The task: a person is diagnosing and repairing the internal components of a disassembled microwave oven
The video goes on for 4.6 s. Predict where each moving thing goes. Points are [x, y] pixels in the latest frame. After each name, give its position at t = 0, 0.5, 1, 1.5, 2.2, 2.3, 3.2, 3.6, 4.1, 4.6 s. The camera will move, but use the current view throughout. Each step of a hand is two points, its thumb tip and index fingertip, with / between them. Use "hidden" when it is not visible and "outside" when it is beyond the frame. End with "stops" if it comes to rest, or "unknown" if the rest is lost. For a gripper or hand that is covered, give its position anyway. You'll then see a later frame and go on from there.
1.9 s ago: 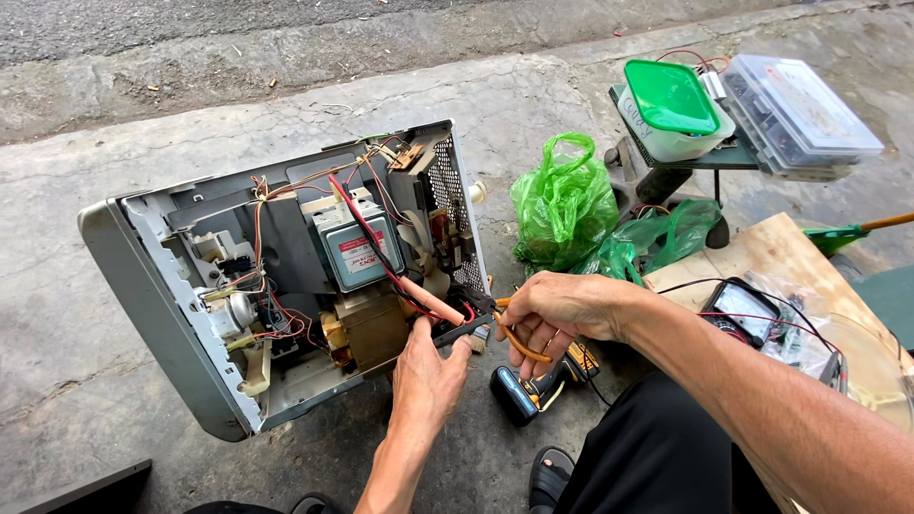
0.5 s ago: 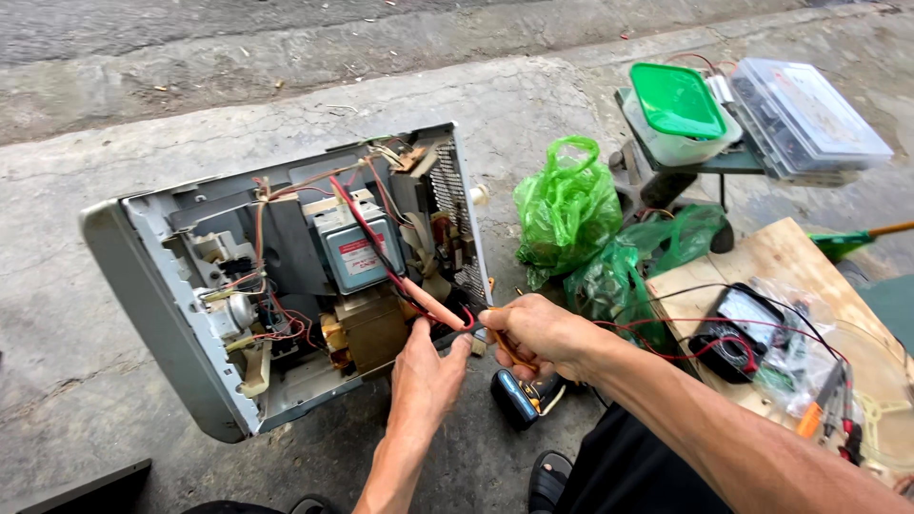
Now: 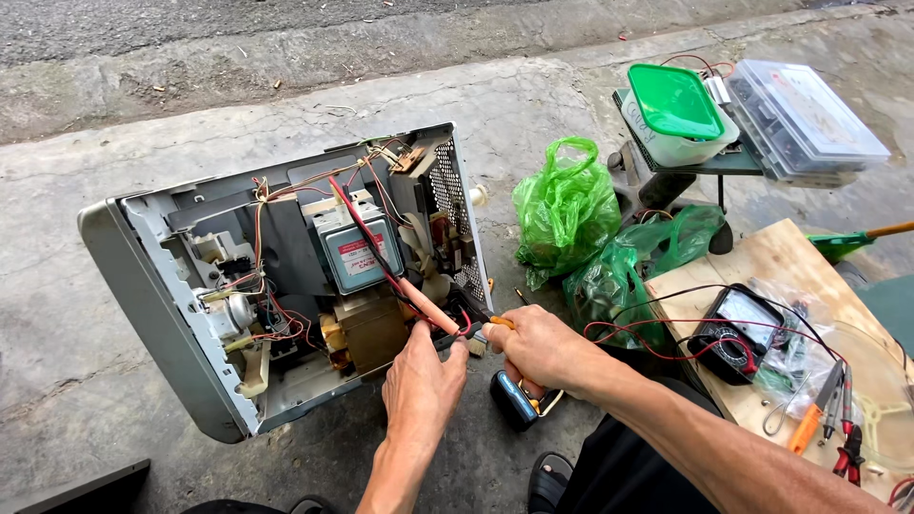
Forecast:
disassembled microwave oven: [296, 280] [299, 283] [307, 284] [316, 281] [303, 281] [303, 281] [311, 283] [298, 279] [288, 274] [288, 274]
left hand: [459, 344]/[437, 334] [472, 343]/[454, 329] [470, 356]/[450, 330] [409, 371]/[407, 357] [437, 376]/[412, 346] [440, 378]/[414, 347] [445, 366]/[420, 355] [437, 357]/[423, 342] [479, 377]/[429, 335] [493, 386]/[440, 328]
right hand: [488, 332]/[501, 355] [486, 334]/[490, 355] [484, 327]/[494, 356] [484, 328]/[494, 358] [476, 337]/[498, 369] [477, 340]/[496, 370] [476, 334]/[498, 369] [487, 338]/[494, 355] [472, 330]/[493, 362] [467, 329]/[484, 360]

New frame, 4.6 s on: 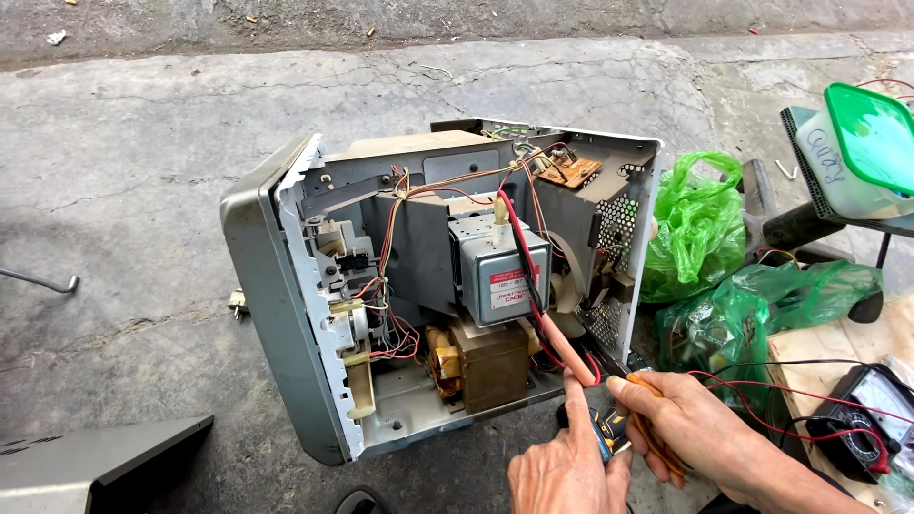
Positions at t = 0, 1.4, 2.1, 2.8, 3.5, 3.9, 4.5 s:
disassembled microwave oven: [436, 288] [436, 288] [436, 288] [436, 288] [436, 288] [436, 288] [449, 301]
left hand: [629, 454]/[567, 367] [581, 431]/[552, 390] [609, 422]/[546, 367] [619, 425]/[544, 367] [607, 414]/[541, 365] [597, 407]/[535, 367] [573, 382]/[547, 387]
right hand: [608, 382]/[629, 427] [604, 381]/[623, 417] [604, 381]/[626, 427] [606, 382]/[629, 429] [607, 381]/[625, 419] [609, 379]/[631, 419] [614, 377]/[639, 411]

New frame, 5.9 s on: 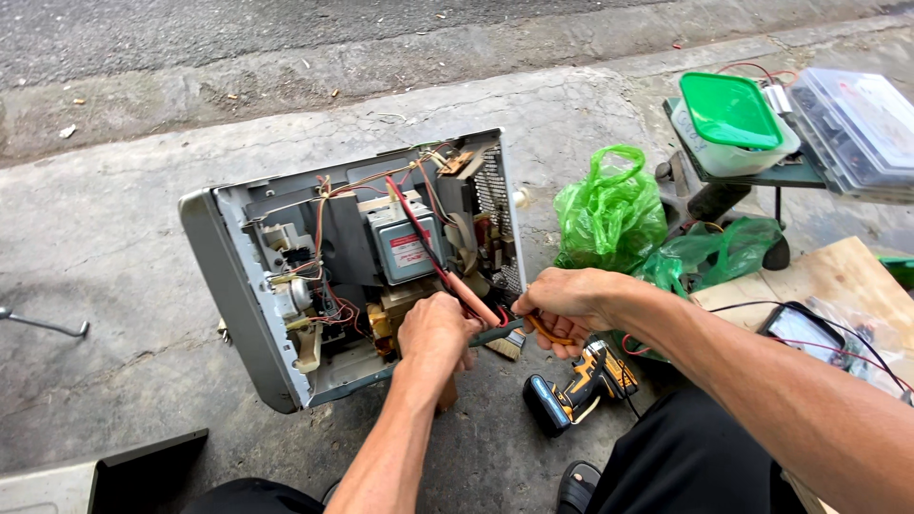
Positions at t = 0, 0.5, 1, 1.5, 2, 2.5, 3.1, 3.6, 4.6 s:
right hand: [518, 312]/[528, 331] [524, 320]/[531, 343] [525, 322]/[539, 345] [530, 320]/[541, 341] [527, 315]/[538, 331] [529, 314]/[539, 330] [527, 308]/[539, 327] [526, 305]/[541, 330] [521, 345]/[542, 328]

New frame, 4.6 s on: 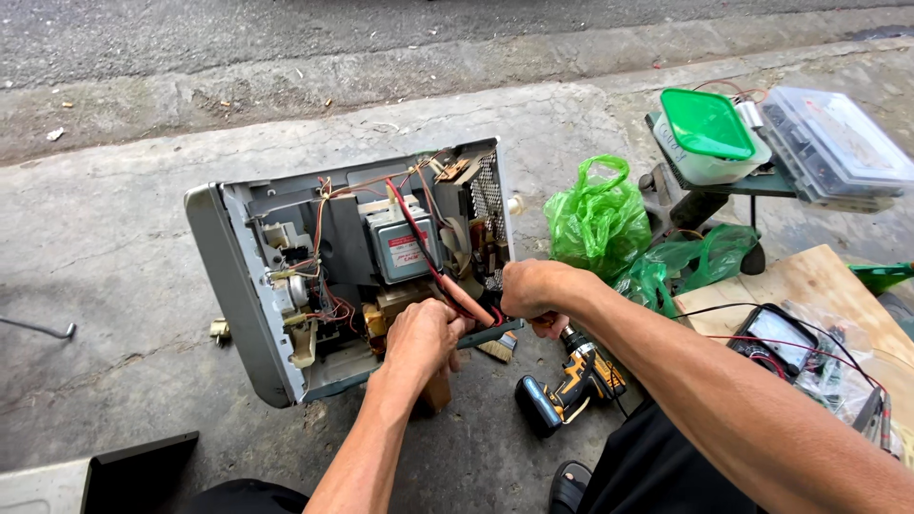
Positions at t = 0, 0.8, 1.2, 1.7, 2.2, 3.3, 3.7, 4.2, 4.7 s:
left hand: [464, 322]/[463, 348] [452, 350]/[456, 339] [457, 356]/[460, 349] [461, 341]/[463, 333] [461, 357]/[458, 332] [487, 362]/[469, 329] [476, 310]/[474, 300] [489, 316]/[470, 305] [492, 310]/[475, 306]
right hand: [514, 339]/[533, 324] [497, 305]/[522, 322] [502, 307]/[515, 324] [548, 325]/[527, 326] [533, 325]/[529, 335] [527, 335]/[530, 340] [496, 315]/[523, 349] [500, 322]/[530, 355] [505, 325]/[529, 355]

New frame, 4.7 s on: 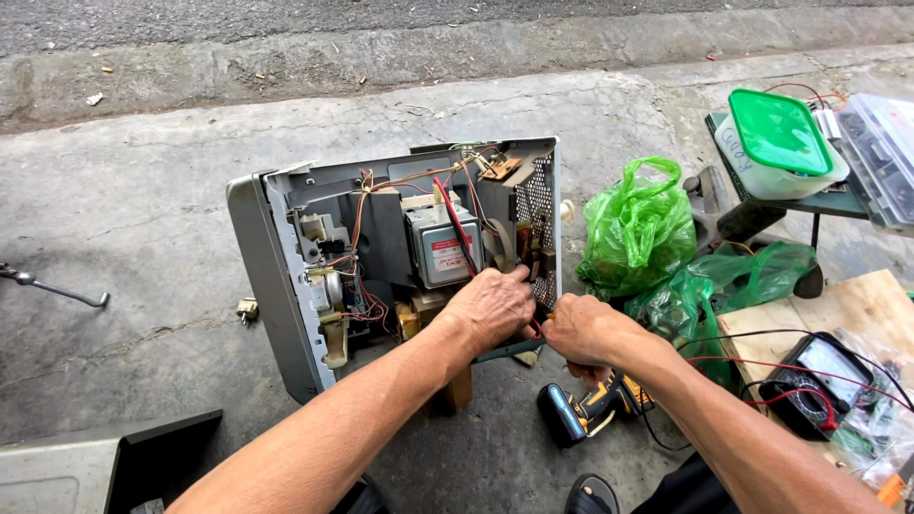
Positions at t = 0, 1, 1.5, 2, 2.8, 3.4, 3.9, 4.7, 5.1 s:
disassembled microwave oven: [403, 268] [401, 264] [396, 264] [393, 264] [391, 266] [385, 263] [386, 261] [397, 265] [409, 267]
left hand: [534, 320]/[517, 313] [524, 313]/[516, 315] [527, 330]/[510, 315] [529, 333]/[513, 312] [528, 325]/[518, 311] [530, 342]/[515, 309] [534, 323]/[521, 311] [533, 320]/[522, 319] [550, 340]/[533, 329]
right hand: [547, 337]/[571, 371] [549, 337]/[565, 378] [549, 340]/[562, 376] [558, 336]/[573, 367] [547, 339]/[562, 357] [559, 344]/[564, 346] [557, 348]/[565, 347] [553, 337]/[572, 348] [555, 344]/[573, 360]

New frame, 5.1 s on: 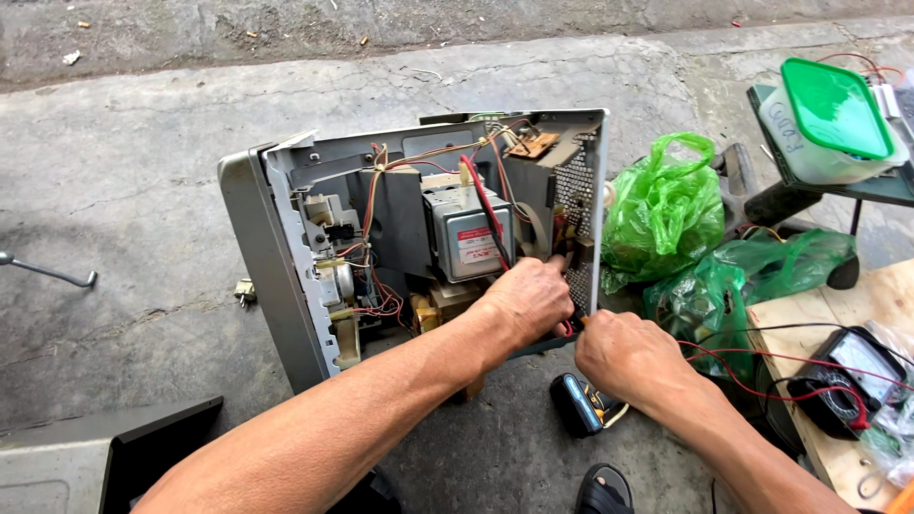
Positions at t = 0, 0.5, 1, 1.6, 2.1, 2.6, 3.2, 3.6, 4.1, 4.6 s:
orange-handled pliers: [583, 320] [580, 324] [580, 319] [576, 318] [578, 322] [574, 319] [565, 305] stops
disassembled microwave oven: [420, 248] [423, 249] [425, 248] [427, 249] [418, 249] [411, 247] [402, 244] [394, 240] [397, 237] [402, 239]
left hand: [572, 330]/[553, 317] [559, 323]/[548, 320] [552, 303]/[548, 314] [553, 304]/[548, 311] [557, 320]/[545, 307] [556, 320]/[540, 313] [546, 325]/[531, 308] [547, 324]/[535, 300] [549, 318]/[535, 297] [545, 305]/[537, 300]
right hand: [584, 339]/[601, 355] [577, 331]/[601, 349] [578, 326]/[602, 342] [575, 329]/[600, 346] [577, 331]/[597, 352] [572, 332]/[593, 350] [566, 321]/[586, 342] [578, 329]/[586, 344] [576, 330]/[589, 343] [571, 320]/[590, 337]

